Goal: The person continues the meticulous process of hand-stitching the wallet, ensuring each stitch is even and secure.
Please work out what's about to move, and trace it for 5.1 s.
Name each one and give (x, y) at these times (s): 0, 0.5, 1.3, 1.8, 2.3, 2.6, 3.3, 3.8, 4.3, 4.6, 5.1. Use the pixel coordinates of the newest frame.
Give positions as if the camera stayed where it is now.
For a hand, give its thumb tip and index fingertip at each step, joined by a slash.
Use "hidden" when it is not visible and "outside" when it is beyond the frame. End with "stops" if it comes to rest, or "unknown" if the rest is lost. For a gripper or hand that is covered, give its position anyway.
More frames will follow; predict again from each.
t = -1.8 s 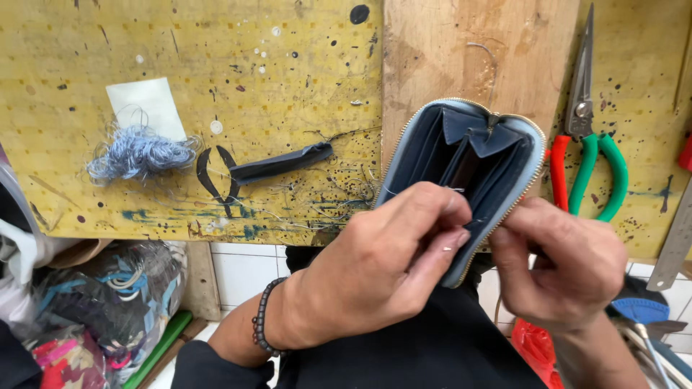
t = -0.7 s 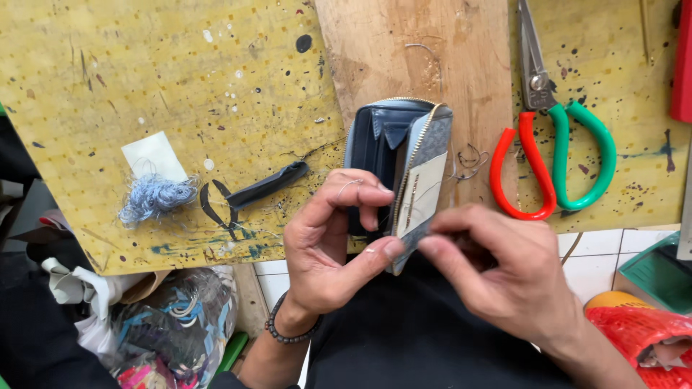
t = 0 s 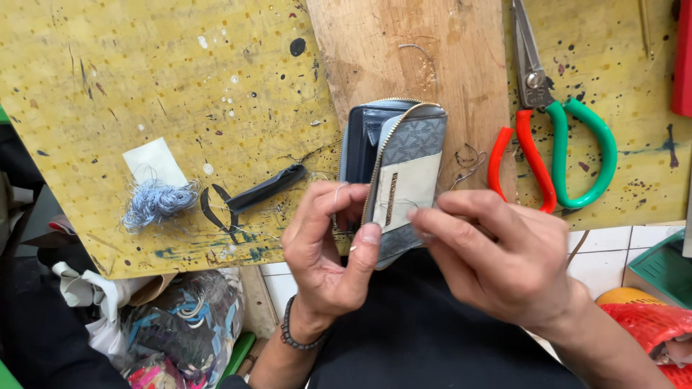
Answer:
blue-grey zip wallet: (397, 178) (391, 186) (393, 190) (395, 189) (396, 191) (394, 190) (394, 186) (390, 191) (391, 190) (390, 189) (393, 130)
wooden-handled stitching awl: (476, 229) (476, 276) (456, 228) (460, 246) (458, 247) (444, 235) (458, 215) (457, 259) (456, 253) (458, 253) (498, 215)
pale stitching thread: (411, 207) (405, 217) (510, 140) (475, 179) (480, 184) (484, 184) (494, 177) (440, 177) (439, 169) (439, 167) (352, 179)
left hand: (375, 233)/(369, 201) (382, 241)/(370, 219) (311, 226)/(318, 246) (373, 227)/(368, 224) (375, 229)/(366, 227) (368, 245)/(358, 227) (404, 238)/(398, 230) (388, 247)/(376, 236) (389, 246)/(375, 238) (387, 246)/(374, 237) (397, 201)/(396, 181)
right hand: (425, 237)/(420, 225) (473, 311)/(445, 286) (410, 210)/(409, 198) (418, 238)/(422, 237) (414, 240)/(415, 241) (399, 237)/(401, 240) (419, 236)/(430, 235) (427, 258)/(415, 232) (422, 251)/(407, 234) (423, 248)/(407, 232) (437, 203)/(424, 200)

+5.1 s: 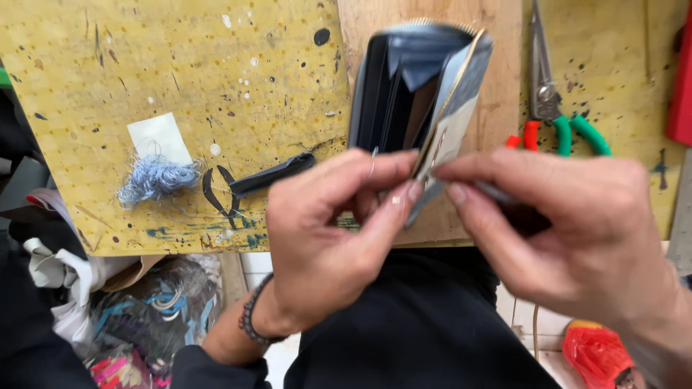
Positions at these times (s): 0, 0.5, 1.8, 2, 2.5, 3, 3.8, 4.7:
blue-grey zip wallet: (419, 119) (425, 76) (446, 70) (449, 85) (425, 78) (434, 83) (420, 88) (427, 85)
wooden-handled stitching awl: (514, 209) (512, 136) (535, 127) (520, 146) (551, 151) (511, 153) (487, 123) (509, 143)
pale stitching thread: (374, 162) (395, 105) (433, 77) (427, 109) (461, 105) (448, 102) (438, 99) (457, 113)
left hand: (416, 188)/(418, 167) (423, 133)/(433, 111) (425, 122)/(432, 116) (418, 128)/(412, 110) (428, 120)/(428, 71) (429, 121)/(420, 99) (396, 110)/(396, 110) (428, 106)/(418, 101)
right hand: (454, 194)/(442, 189) (465, 126)/(459, 135) (487, 132)/(497, 128) (474, 121)/(481, 129) (511, 119)/(515, 124) (453, 124)/(472, 111) (459, 105)/(461, 105) (478, 125)/(480, 132)

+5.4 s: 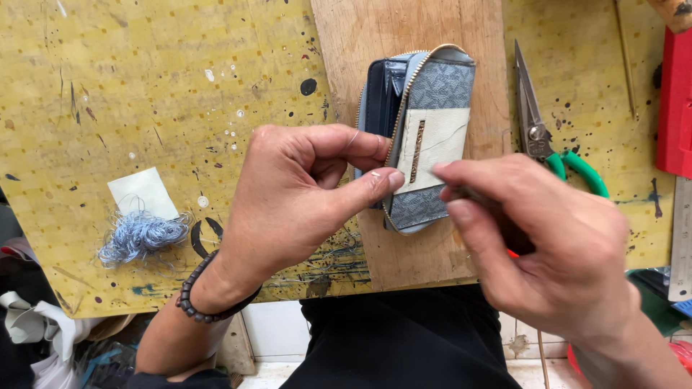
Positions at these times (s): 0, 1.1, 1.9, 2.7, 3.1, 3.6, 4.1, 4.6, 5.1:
blue-grey zip wallet: (419, 138) (432, 173) (439, 172) (413, 173) (412, 171) (408, 173) (407, 177) (400, 173) (400, 174)
wooden-handled stitching awl: (497, 216) (521, 206) (518, 221) (492, 237) (481, 230) (523, 244) (577, 262) (520, 238) (473, 219)
pale stitching thread: (446, 138) (415, 208) (430, 203) (441, 182) (441, 183) (423, 185) (466, 222) (575, 131) (592, 151)
left hand: (403, 183)/(393, 162) (394, 227)/(388, 148) (426, 227)/(424, 212) (406, 212)/(398, 201) (402, 208)/(396, 199) (397, 210)/(363, 230) (383, 201)/(361, 226) (322, 145)/(338, 156) (384, 203)/(382, 198)
right hand: (462, 195)/(453, 169) (484, 208)/(473, 204) (480, 210)/(484, 203) (454, 223)/(456, 219) (431, 218)/(438, 214) (438, 227)/(427, 212) (582, 298)/(534, 246) outside/(687, 200) (424, 196)/(426, 194)

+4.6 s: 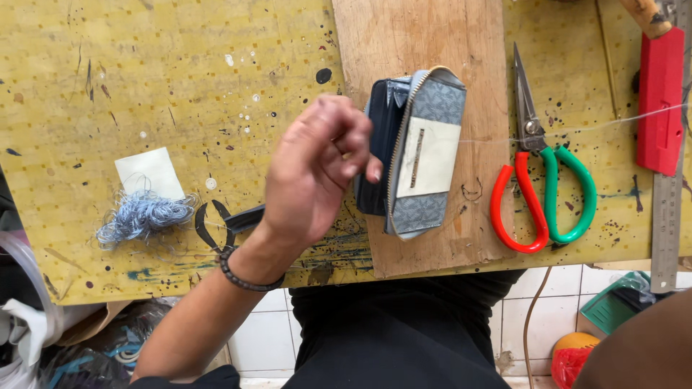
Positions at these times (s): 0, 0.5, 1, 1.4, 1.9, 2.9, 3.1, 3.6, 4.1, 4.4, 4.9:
blue-grey zip wallet: (411, 151) (409, 154) (411, 155) (410, 157) (411, 156) (407, 156) (407, 156) (418, 159) (439, 154) (441, 153) (460, 159)
wooden-handled stitching awl: (521, 209) (477, 195) (492, 207) (486, 210) (476, 205) (470, 219) (474, 218) (507, 217) (517, 221) (532, 212) (544, 190)
pale stitching thread: (562, 132) (584, 127) (579, 129) (574, 134) (572, 137) (490, 154) (488, 153) (523, 146) (525, 142) (574, 117) (561, 122)
left hand: (339, 123)/(353, 133) (395, 178)/(393, 173) (354, 147)/(368, 148) (395, 179)/(393, 178) (397, 189)/(400, 185) (396, 201)/(393, 183) (398, 201)/(394, 182) (429, 216)/(429, 194) (444, 215)/(454, 196) (457, 229)/(450, 208) (431, 207)/(447, 204)
right hand: (684, 200)/(660, 207) (431, 175)/(434, 173) (443, 188)/(437, 184) (435, 193)/(433, 192) (416, 202)/(429, 198) (434, 209)/(421, 189) (435, 205)/(423, 193) (459, 205)/(450, 202) (476, 207)/(475, 214) (479, 205)/(488, 214) (502, 197)/(496, 197)

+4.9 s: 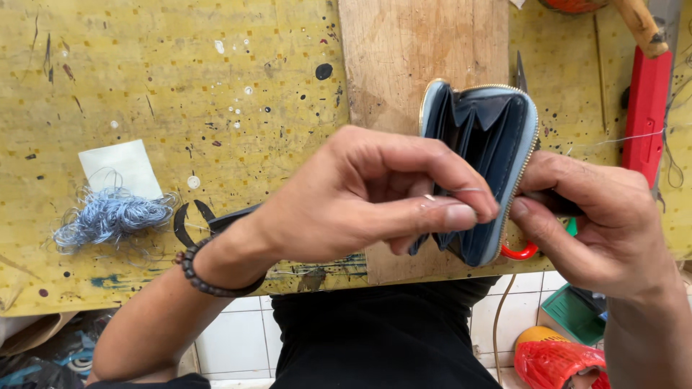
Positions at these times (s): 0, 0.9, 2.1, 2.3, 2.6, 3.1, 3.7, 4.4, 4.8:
blue-grey zip wallet: (478, 168) (447, 164) (453, 163) (441, 161) (441, 165) (429, 161) (417, 162) (418, 162) (438, 163)
wooden-handled stitching awl: (557, 202) (518, 217) (521, 211) (514, 211) (504, 230) (508, 236) (498, 228) (490, 250) (481, 235)
pale stitching thread: (616, 140) (435, 179) (446, 177) (459, 176) (445, 195) (469, 193) (450, 189) (584, 154) (538, 150)
left hand: (465, 221)/(479, 217) (455, 206)/(463, 196) (456, 208)/(465, 196) (441, 211)/(459, 204) (435, 212)/(428, 201) (446, 217)/(439, 172) (417, 211)/(414, 186) (414, 207)/(397, 198) (440, 208)/(374, 190)
right hand: (514, 207)/(507, 207) (478, 199)/(485, 211) (491, 215)/(493, 209) (486, 208)/(487, 205) (476, 208)/(479, 207) (475, 210)/(476, 206) (441, 220)/(468, 200) (446, 254)/(431, 216) unknown

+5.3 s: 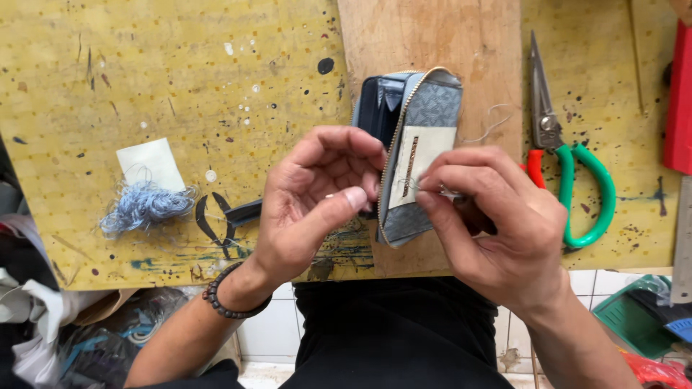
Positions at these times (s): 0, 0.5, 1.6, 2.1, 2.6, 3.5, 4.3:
blue-grey zip wallet: (409, 155) (406, 153) (405, 164) (400, 164) (399, 164) (413, 155) (452, 164)
wooden-handled stitching awl: (463, 205) (456, 210) (479, 206) (482, 235) (473, 236) (516, 236) (543, 222)
pale stitching thread: (481, 132) (467, 137) (460, 168) (461, 173) (463, 174) (461, 175) (427, 209)
left hand: (362, 199)/(372, 155) (372, 185)/(375, 181) (415, 225)/(424, 205) (394, 220)/(392, 201) (394, 222)/(390, 201) (421, 222)/(427, 208) (413, 215)/(366, 230)
right hand: (426, 192)/(429, 196) (408, 199)/(415, 201) (434, 206)/(445, 221) (449, 233)/(442, 198) (430, 226)/(422, 212) (459, 219)/(451, 213) (493, 218)/(495, 220)

